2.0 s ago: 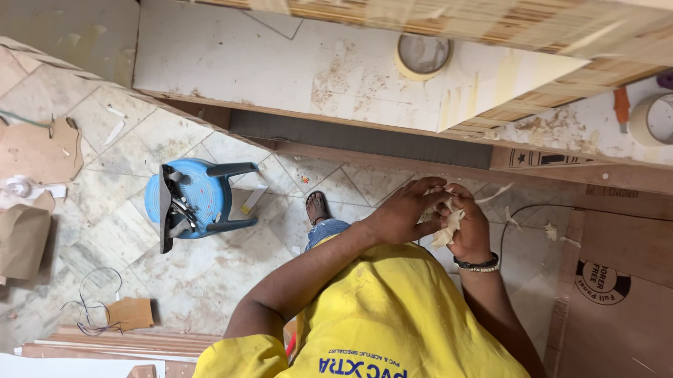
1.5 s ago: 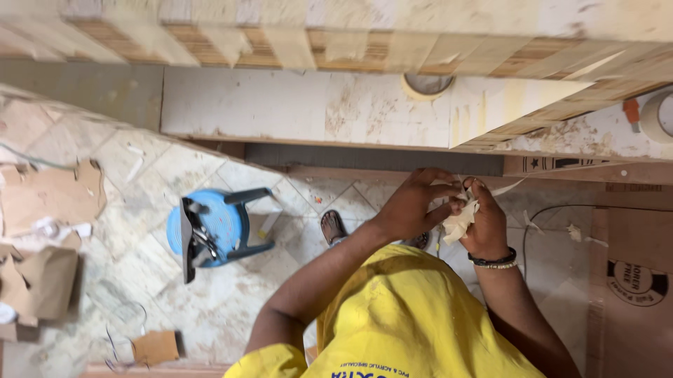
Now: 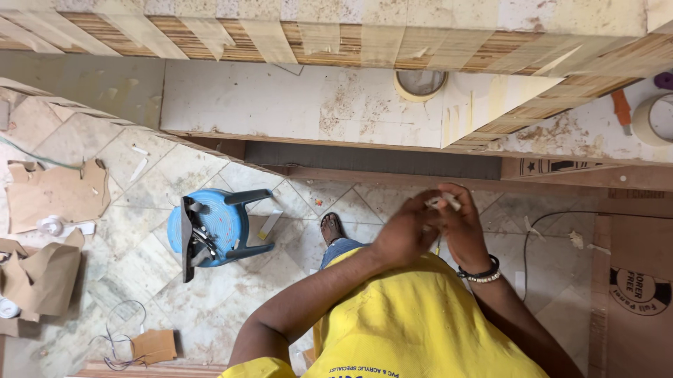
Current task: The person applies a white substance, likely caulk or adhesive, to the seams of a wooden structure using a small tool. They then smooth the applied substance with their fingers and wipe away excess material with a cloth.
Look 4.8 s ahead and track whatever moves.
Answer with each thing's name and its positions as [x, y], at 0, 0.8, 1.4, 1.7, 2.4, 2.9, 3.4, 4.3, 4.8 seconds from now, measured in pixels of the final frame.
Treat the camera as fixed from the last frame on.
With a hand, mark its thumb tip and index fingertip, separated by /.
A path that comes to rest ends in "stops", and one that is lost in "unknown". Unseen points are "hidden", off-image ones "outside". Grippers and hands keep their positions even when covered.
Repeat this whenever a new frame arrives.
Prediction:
crumpled wad of masking tape strips: [446, 204] [463, 224] [465, 218] [462, 210] [464, 193] [553, 188] [517, 183] [459, 175] [477, 197]
left hand: [435, 230]/[446, 216] [443, 118]/[446, 103] [437, 133]/[433, 127] [430, 151]/[425, 145] [425, 187]/[427, 178] [440, 138]/[440, 99] [445, 123]/[446, 113] [457, 209]/[460, 200] [430, 148]/[432, 122]
right hand: [445, 202]/[441, 193] [468, 208]/[468, 218] [471, 199]/[468, 207] [467, 186]/[459, 190] [480, 176]/[465, 192] [593, 161]/[561, 184] outside/[641, 257] [462, 159]/[449, 172] outside/[639, 204]

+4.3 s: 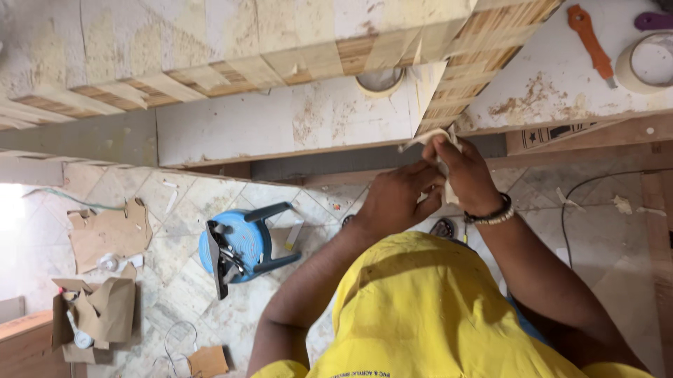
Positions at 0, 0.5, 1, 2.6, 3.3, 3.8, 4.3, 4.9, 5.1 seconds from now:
crumpled wad of masking tape strips: [444, 158] [467, 177] [491, 197] hidden [492, 190] [469, 134] outside [582, 215] [518, 209]
left hand: [438, 193]/[439, 183] [398, 138]/[395, 112] [419, 97]/[418, 84] [392, 114]/[391, 86] [414, 95]/[411, 88] [483, 192]/[479, 179] [429, 93]/[422, 72] [435, 110]/[430, 96] [431, 114]/[434, 101]
right hand: [443, 142]/[434, 157] outside/[645, 156] [503, 181]/[485, 182] [658, 190]/[618, 202] [507, 180]/[483, 175] [489, 118]/[471, 145] outside [626, 207]/[590, 223] [559, 197]/[528, 210]

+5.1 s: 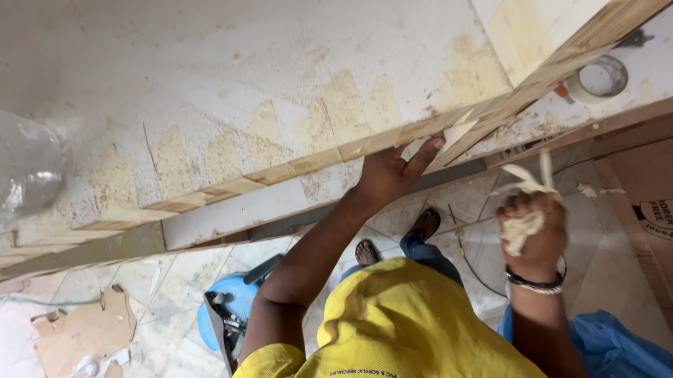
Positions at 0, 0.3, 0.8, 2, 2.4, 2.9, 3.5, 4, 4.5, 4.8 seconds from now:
crumpled wad of masking tape strips: [525, 215] [468, 213] [462, 192] [451, 239] [449, 237] [445, 216] [497, 206] [506, 208] [464, 232] [452, 228]
left hand: [440, 149]/[438, 137] [429, 138]/[426, 123] [453, 204]/[448, 199] [439, 171]/[425, 162] [424, 149]/[417, 141] [416, 143]/[410, 136] [403, 177]/[403, 186] [553, 236]/[520, 209] [455, 225]/[456, 223] [424, 222]/[433, 230]
right hand: [557, 198]/[534, 215] [484, 197]/[465, 207] [469, 179]/[449, 182] [453, 219]/[431, 232] [451, 225]/[430, 224] [446, 201]/[422, 210] [500, 191]/[473, 203] [509, 182]/[470, 199] [532, 236]/[489, 239] [536, 104]/[516, 95]

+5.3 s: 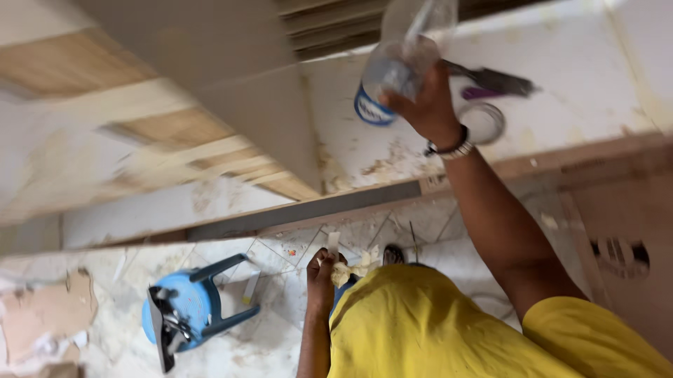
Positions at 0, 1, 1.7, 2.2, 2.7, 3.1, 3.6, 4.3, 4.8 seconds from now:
crumpled wad of masking tape strips: [351, 268] [382, 282] [383, 265] [365, 250] [334, 276] [342, 267] [358, 245] [417, 211] [442, 217]
left hand: [332, 256]/[336, 264] [365, 271]/[370, 278] [366, 249]/[365, 260] [347, 232]/[351, 241] [314, 265]/[320, 270] [315, 243]/[329, 255] [334, 236]/[358, 226] [332, 199]/[325, 194] [320, 190]/[320, 188]
right hand: [385, 100]/[407, 52] [465, 146]/[494, 135] [469, 179]/[501, 163] [348, 211]/[351, 193] [347, 198]/[351, 199] [328, 250]/[327, 218] [344, 254]/[341, 235] [401, 205]/[388, 196] [444, 227]/[416, 204]

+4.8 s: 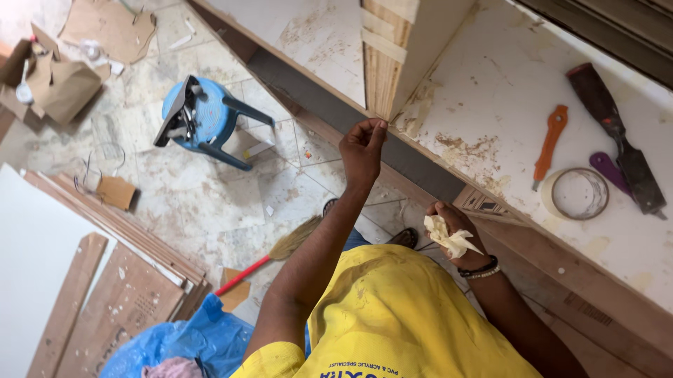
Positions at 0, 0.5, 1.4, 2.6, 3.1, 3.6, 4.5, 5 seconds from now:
crumpled wad of masking tape strips: [449, 236] [424, 235] [427, 234] [438, 210] [403, 161] [403, 164] [413, 165] [517, 128]
left hand: [382, 124]/[383, 123] [385, 125]/[386, 130] [390, 127]/[389, 127] [397, 136]/[394, 141] [382, 144]/[384, 139] [389, 168]/[390, 135] [389, 182]/[399, 147] [376, 181]/[383, 161]
right hand: [442, 244]/[441, 208] [424, 204]/[412, 208] [426, 202]/[414, 207] [428, 187]/[440, 167] [390, 136]/[403, 120] [384, 145]/[403, 121] [408, 127]/[413, 125] [528, 83]/[522, 77]

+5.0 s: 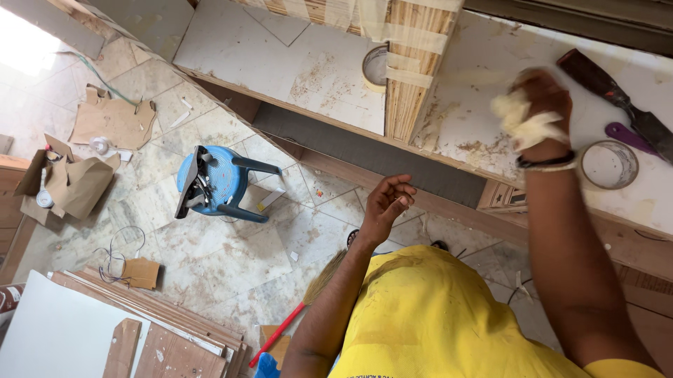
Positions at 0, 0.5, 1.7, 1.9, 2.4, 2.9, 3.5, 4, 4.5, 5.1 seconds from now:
crumpled wad of masking tape strips: [525, 119] hidden [467, 237] [444, 225] [408, 208] [420, 208] [399, 199] [408, 199] [416, 223] [442, 231]
left hand: [406, 199]/[407, 179] [396, 211]/[397, 192] [456, 224]/[459, 205] [437, 212]/[451, 200] [406, 199]/[399, 180] [424, 204]/[426, 183] [404, 191]/[402, 189] [408, 178]/[417, 169] [424, 208]/[427, 197] [449, 224]/[435, 194]
right hand: [523, 77]/[515, 74] outside [468, 205]/[471, 204] [442, 195]/[444, 193] [457, 127]/[458, 104] [439, 207]/[439, 199] [439, 144]/[442, 135] [432, 170]/[435, 169] [446, 212]/[437, 204] [439, 227]/[440, 211]

